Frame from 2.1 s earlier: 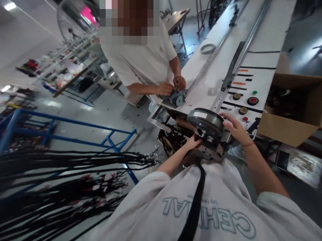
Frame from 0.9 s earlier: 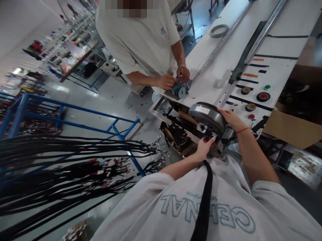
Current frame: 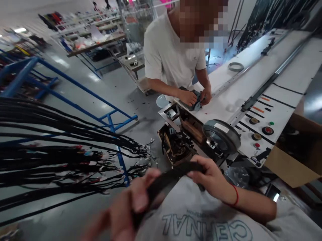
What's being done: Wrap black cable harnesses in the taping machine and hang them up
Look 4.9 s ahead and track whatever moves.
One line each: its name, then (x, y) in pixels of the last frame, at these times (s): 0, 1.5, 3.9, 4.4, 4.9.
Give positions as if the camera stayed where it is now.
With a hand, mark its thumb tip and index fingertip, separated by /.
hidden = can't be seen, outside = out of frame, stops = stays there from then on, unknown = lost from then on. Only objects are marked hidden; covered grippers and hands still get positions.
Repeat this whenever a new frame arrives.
black cable harness with connectors: (170, 177) (234, 160) (195, 175) (192, 167) (209, 146)
right hand: (188, 178)/(193, 179) (276, 127)/(262, 125) (200, 153)/(201, 157) (210, 137)/(210, 139) (213, 147)/(212, 142)

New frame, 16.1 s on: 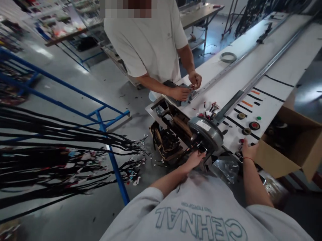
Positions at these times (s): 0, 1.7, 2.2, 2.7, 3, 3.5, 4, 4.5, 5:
black cable harness with connectors: (200, 149) (193, 144) (186, 151) (187, 151) (184, 153) (183, 153) (184, 152) (186, 150) (192, 147)
left hand: (205, 154)/(204, 155) (193, 146)/(191, 149) (181, 155)/(181, 159) (186, 148)/(186, 158) (181, 156)/(181, 162) (180, 160)/(179, 162) (180, 160)/(180, 161) (180, 160)/(181, 161) (190, 153)/(189, 157)

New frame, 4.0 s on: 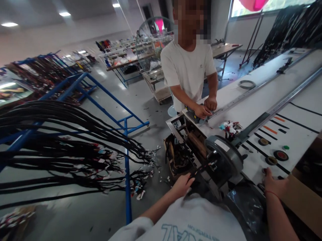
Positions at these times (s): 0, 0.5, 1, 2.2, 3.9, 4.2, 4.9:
black cable harness with connectors: (198, 171) (200, 170) (207, 168) (199, 176) (200, 171) (201, 171) (203, 172)
left hand: (193, 180)/(193, 182) (193, 180)/(194, 182) (204, 174)/(203, 178) (190, 187)/(186, 192) (197, 191)/(193, 191) unknown
right hand: (264, 169)/(279, 177) (264, 170)/(281, 179) (265, 170)/(281, 179) (264, 171)/(283, 178) (266, 170)/(285, 180) (265, 171)/(285, 179) (265, 171)/(283, 179)

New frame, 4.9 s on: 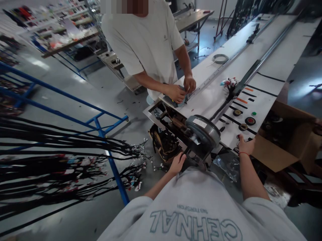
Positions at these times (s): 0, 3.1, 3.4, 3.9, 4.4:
black cable harness with connectors: (188, 150) (225, 106) stops
left hand: (186, 154)/(185, 160) (200, 143)/(196, 141) (193, 135)/(189, 135) (190, 131)/(188, 134) (191, 132)/(186, 132)
right hand: (239, 135)/(252, 138) (221, 126)/(216, 131) (202, 154)/(196, 151) (189, 133)/(187, 134) (188, 136)/(189, 132)

